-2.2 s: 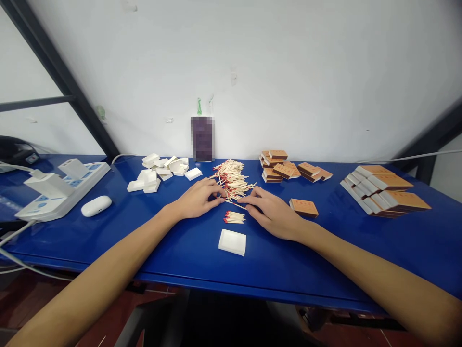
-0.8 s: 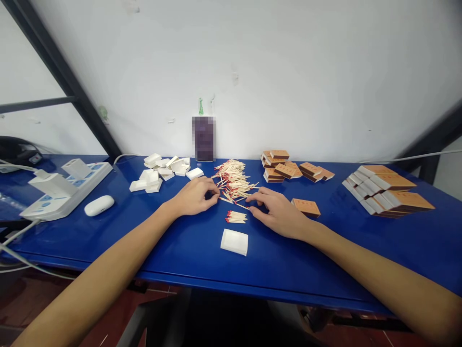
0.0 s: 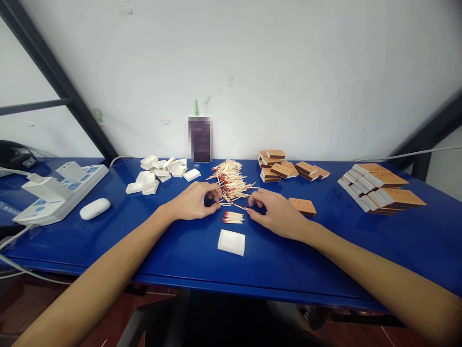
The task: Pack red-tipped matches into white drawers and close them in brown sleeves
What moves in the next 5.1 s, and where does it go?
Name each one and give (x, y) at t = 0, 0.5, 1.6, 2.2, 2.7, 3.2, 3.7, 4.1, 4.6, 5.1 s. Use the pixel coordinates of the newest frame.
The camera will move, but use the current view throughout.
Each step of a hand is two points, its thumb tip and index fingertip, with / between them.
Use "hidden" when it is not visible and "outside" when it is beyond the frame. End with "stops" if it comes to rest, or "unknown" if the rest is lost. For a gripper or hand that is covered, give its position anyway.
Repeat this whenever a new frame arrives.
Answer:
left hand: (219, 206)/(220, 202) (216, 207)/(216, 208) (224, 197)/(222, 197) (225, 208)/(229, 209) (224, 207)/(226, 210) (217, 197)/(222, 196) (220, 197)/(223, 198) (220, 200)/(222, 201) (217, 202)/(216, 203) (224, 203)/(223, 205)
right hand: (248, 209)/(251, 209) (253, 205)/(255, 210) (244, 206)/(238, 210) (245, 209)/(239, 209) (247, 208)/(239, 208) (247, 206)/(238, 210) (243, 202)/(231, 199) (242, 202)/(235, 202) (243, 203)/(243, 206) (242, 203)/(239, 208)

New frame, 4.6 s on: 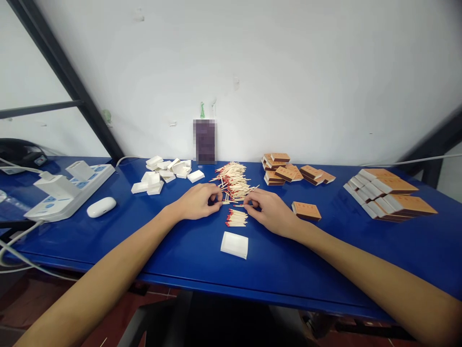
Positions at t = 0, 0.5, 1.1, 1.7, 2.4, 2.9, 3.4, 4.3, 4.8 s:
left hand: (220, 204)/(219, 204) (228, 205)/(226, 207) (236, 209)/(232, 210) (221, 199)/(224, 199) (223, 200)/(229, 201) (227, 205)/(229, 207) (223, 205)/(226, 205) (220, 197)/(224, 197) (223, 204)/(223, 205)
right hand: (246, 205)/(246, 209) (246, 205)/(243, 210) (247, 202)/(240, 208) (242, 214)/(235, 212) (245, 207)/(234, 204) (247, 206)/(237, 204) (247, 204)/(246, 208) (251, 205)/(249, 207) (250, 204)/(245, 202)

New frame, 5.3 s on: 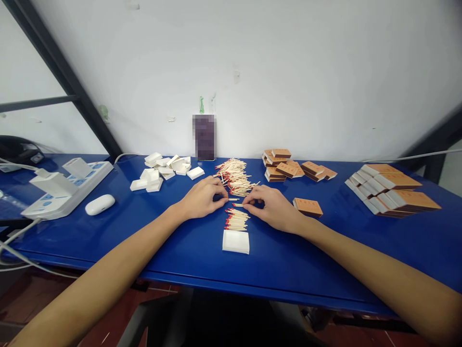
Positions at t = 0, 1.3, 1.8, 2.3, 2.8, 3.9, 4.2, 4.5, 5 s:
right hand: (245, 204)/(244, 208) (252, 198)/(247, 199) (248, 201)/(239, 200) (251, 197)/(242, 194) (245, 193)/(243, 195) (245, 201)/(244, 207) (253, 195)/(248, 195) stops

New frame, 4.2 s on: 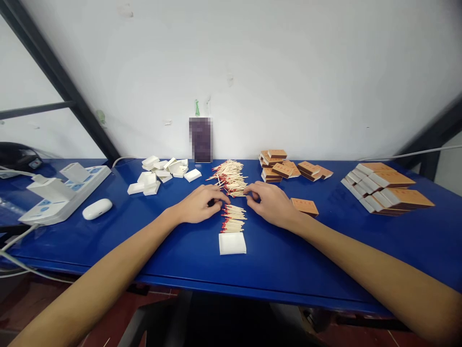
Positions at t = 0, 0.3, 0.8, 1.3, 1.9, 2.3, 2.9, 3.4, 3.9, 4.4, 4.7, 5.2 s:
left hand: (220, 203)/(230, 205) (219, 199)/(231, 200) (218, 200)/(232, 199) (218, 198)/(230, 196) (220, 198)/(228, 196) (220, 199)/(229, 198) (221, 200)/(232, 198) (222, 203)/(232, 202) (221, 202)/(232, 201) (219, 203)/(231, 203) (220, 203)/(231, 202) (229, 216)/(232, 200)
right hand: (249, 197)/(245, 196) (248, 197)/(247, 200) (248, 198)/(244, 199) (249, 200)/(246, 201) (248, 200)/(242, 200) (248, 200)/(244, 201) (249, 202)/(247, 202) (250, 204)/(248, 204) (248, 203)/(246, 203) (254, 195)/(240, 197) (249, 201)/(244, 204) (240, 205)/(239, 208)

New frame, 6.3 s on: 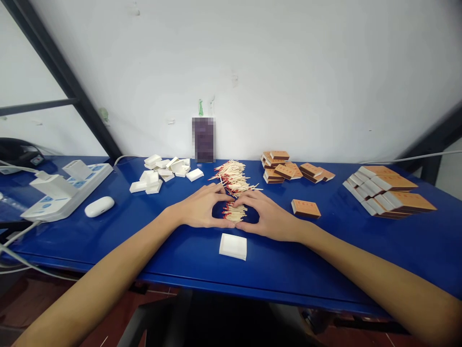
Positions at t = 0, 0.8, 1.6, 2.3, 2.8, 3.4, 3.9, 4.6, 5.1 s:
white matchbox drawer: (233, 247) (233, 247) (233, 247) (233, 247) (233, 247) (238, 240) (239, 236) stops
small bunch of red-tipped matches: (235, 212) (233, 211) (235, 209) (234, 236) (235, 240) (238, 233) stops
left hand: (235, 228)/(235, 205) (232, 218)/(228, 210) (232, 214)/(231, 211) (231, 247)/(224, 237) (237, 257)/(228, 236) (236, 251)/(229, 229) (236, 247)/(228, 227) stops
right hand: (237, 224)/(233, 211) (237, 216)/(232, 212) (239, 211)/(234, 212) (242, 240)/(238, 244) (241, 243)/(238, 246) (248, 237)/(238, 237) (243, 249)/(236, 235) (251, 230)/(255, 234) (249, 230)/(252, 236)

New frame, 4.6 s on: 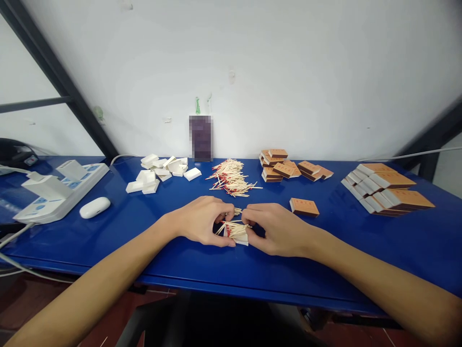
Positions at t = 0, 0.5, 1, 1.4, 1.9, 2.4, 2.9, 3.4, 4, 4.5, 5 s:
white matchbox drawer: (236, 235) (237, 234) (235, 234) (237, 235) (236, 232) (237, 235) (237, 234) (236, 227) stops
left hand: (236, 248)/(226, 224) (235, 246)/(226, 225) (229, 236)/(229, 228) (230, 236)/(229, 229) (224, 234)/(229, 228) (223, 232)/(227, 228) (221, 229)/(223, 227) (231, 226)/(230, 224) (218, 229)/(213, 222) (219, 242)/(213, 226) (212, 221)/(212, 221)
right hand: (249, 229)/(253, 234) (247, 229)/(250, 235) (250, 223)/(247, 227) (248, 222)/(245, 224) (247, 219)/(241, 221) (248, 217)/(234, 216) (239, 246)/(240, 230) (244, 235)/(242, 224) (243, 212)/(240, 209) (240, 236)/(235, 221) (249, 226)/(240, 221)

